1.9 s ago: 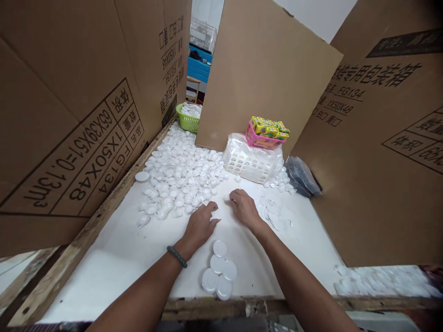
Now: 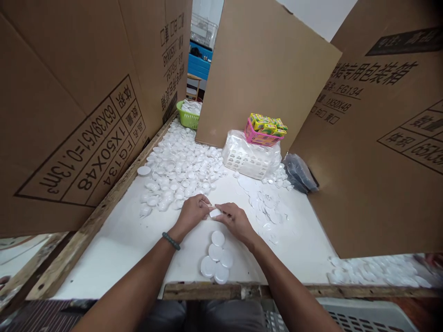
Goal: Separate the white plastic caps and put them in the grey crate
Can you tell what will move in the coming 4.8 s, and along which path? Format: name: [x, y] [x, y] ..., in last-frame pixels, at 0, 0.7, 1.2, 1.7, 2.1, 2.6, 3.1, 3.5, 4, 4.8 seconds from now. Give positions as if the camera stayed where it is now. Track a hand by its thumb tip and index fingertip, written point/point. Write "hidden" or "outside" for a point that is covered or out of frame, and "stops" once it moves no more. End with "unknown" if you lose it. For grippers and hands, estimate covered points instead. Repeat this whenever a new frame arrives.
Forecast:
white plastic cap: [215, 212] [216, 212] [218, 215] [224, 231] [216, 231] stops
left hand: [215, 206]/[210, 206] [217, 210]/[211, 210] [219, 215]/[209, 209] [230, 224]/[228, 227] [225, 218]/[217, 218] [218, 216]/[218, 208] [220, 216]/[220, 209] [217, 215]/[219, 199] [216, 214]/[218, 201] [214, 215]/[218, 205]
right hand: [216, 213]/[214, 205] [215, 215]/[215, 207] [217, 219]/[217, 214] [251, 215]/[247, 218] [223, 190]/[220, 190] [228, 195]/[227, 184] [229, 210]/[230, 213] [222, 210]/[219, 215] [222, 213]/[221, 220] [224, 213]/[220, 215]

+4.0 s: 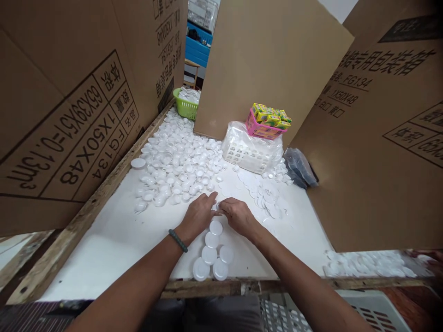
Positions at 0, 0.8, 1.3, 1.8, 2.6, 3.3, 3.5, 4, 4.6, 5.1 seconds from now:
white plastic cap: [215, 207] [216, 207] [215, 207] [220, 207] [220, 208] [224, 210] [230, 234] [235, 240] stops
left hand: [215, 210]/[217, 196] [213, 211]/[217, 200] [214, 210]/[218, 201] [220, 205]/[217, 200] [220, 204]/[212, 200] [221, 205]/[214, 203] [229, 213]/[230, 210] [234, 224]/[236, 227] [223, 210]/[223, 204] [220, 210]/[221, 204]
right hand: [221, 209]/[220, 215] [223, 208]/[219, 211] [224, 208]/[221, 215] [223, 198]/[220, 196] [215, 211]/[216, 205] [219, 212]/[218, 207] [228, 218]/[226, 223] [228, 198]/[226, 204] [235, 203]/[235, 207] [231, 207]/[228, 213]

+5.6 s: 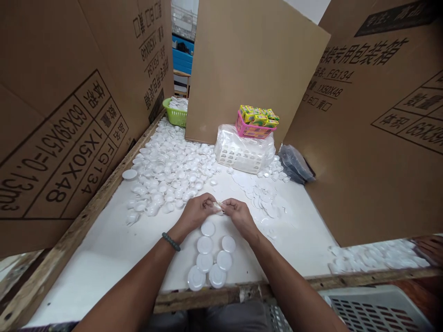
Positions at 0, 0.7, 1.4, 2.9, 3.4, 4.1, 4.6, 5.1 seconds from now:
white plastic cap: [217, 207] [216, 210] [217, 209] [222, 237] stops
left hand: [219, 210]/[217, 205] [214, 206]/[206, 205] [214, 206]/[207, 206] [213, 216]/[212, 200] [211, 211]/[213, 196] [215, 205]/[210, 202] [214, 206]/[204, 204] [216, 208]/[207, 207]
right hand: [221, 204]/[219, 205] [212, 214]/[211, 205] [212, 215]/[212, 208] [212, 181]/[211, 185] [214, 207]/[211, 212] [215, 206]/[211, 198] [211, 215]/[211, 204] [213, 219]/[212, 211]

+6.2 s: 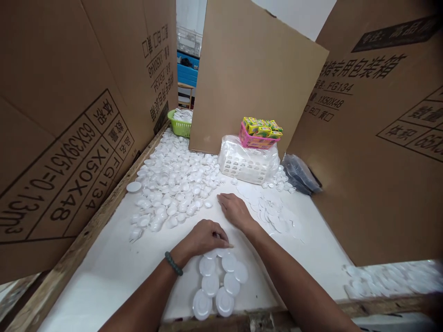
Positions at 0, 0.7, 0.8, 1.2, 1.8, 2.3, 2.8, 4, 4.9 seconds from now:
white plastic cap: hidden [214, 218] [216, 216] [218, 217] [215, 218] [221, 221] [217, 224] [218, 226] [221, 229]
left hand: [232, 245]/[229, 246] [224, 224]/[216, 223] [222, 222]/[217, 217] [219, 224]/[217, 217] [217, 224]/[215, 212] [221, 220]/[218, 217] [219, 218]/[214, 217] [220, 222]/[212, 221] [221, 229]/[215, 222]
right hand: [221, 202]/[215, 198] [219, 202]/[218, 206] [229, 204]/[228, 209] [227, 217]/[222, 219] [226, 225]/[219, 229] [222, 225]/[220, 214] [222, 223]/[219, 215] [220, 230]/[216, 220] [214, 238]/[215, 222]

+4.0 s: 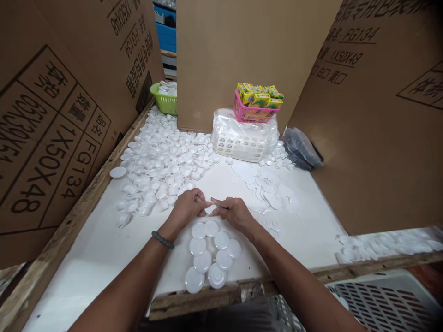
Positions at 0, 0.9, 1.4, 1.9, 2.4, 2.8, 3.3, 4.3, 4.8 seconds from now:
white plastic cap: [210, 208] [212, 211] [219, 218] [225, 232] stops
white plastic cap: hidden hidden hidden hidden [197, 199] [198, 202] [195, 205] [204, 209] [203, 208]
left hand: [213, 204]/[204, 203] [214, 211]/[208, 204] [217, 216]/[217, 209] [218, 218]/[217, 221] [206, 203]/[204, 193] [206, 207]/[205, 195] [207, 207]/[204, 198] [207, 201]/[204, 197] [208, 204]/[202, 200]
right hand: [213, 212]/[209, 203] [206, 220]/[207, 204] [249, 209]/[245, 205] [208, 176]/[207, 180] [206, 175]/[202, 172] [210, 174]/[211, 180] [212, 202]/[208, 208] [208, 197]/[208, 201] [208, 211]/[202, 204]

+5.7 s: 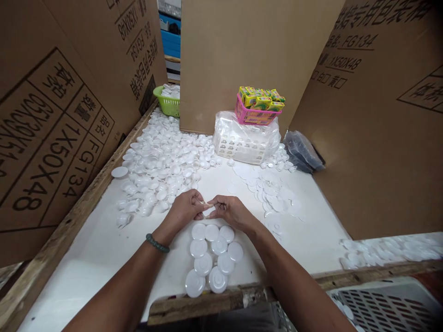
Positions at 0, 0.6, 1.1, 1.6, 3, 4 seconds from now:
white plastic cap: [208, 210] [210, 222] stops
left hand: [211, 205]/[203, 202] [219, 214]/[218, 216] [214, 207]/[210, 196] [210, 205]/[204, 201] [209, 205]/[208, 199] [211, 207]/[211, 197]
right hand: [210, 215]/[207, 208] [237, 184]/[235, 187] [219, 191]/[214, 190] [185, 185]/[193, 191] [216, 202]/[209, 205] [216, 201]/[213, 204]

